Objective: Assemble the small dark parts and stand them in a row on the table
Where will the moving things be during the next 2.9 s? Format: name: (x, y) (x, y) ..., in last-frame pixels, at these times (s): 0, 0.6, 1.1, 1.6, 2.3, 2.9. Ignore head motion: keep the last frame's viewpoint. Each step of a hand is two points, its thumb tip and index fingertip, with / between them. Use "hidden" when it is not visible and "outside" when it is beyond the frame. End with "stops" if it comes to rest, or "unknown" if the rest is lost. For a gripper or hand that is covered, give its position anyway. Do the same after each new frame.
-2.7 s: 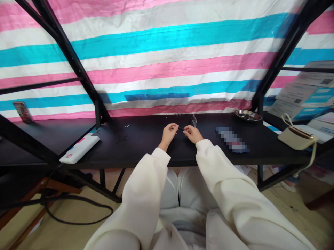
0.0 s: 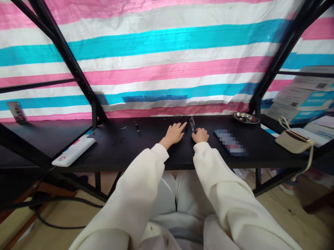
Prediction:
black pen barrel: hidden hidden (160, 130) (163, 130) (166, 132) (167, 131)
left hand: (183, 133)/(186, 123) (179, 129)/(179, 128) (163, 130)/(163, 128) (167, 130)/(167, 128) (171, 132)/(171, 130) (173, 133)/(171, 129)
right hand: (194, 133)/(195, 131) (192, 132)/(193, 130) (192, 132)/(196, 130) (185, 133)/(185, 133) (184, 133)/(183, 133) (177, 134)/(177, 134)

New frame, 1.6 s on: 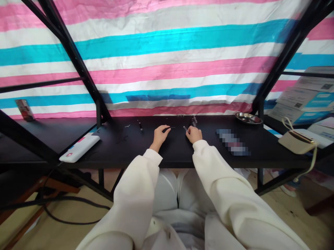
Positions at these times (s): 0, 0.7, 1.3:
right hand: (188, 132)/(188, 132) (186, 132)/(185, 132) (180, 133)/(180, 133)

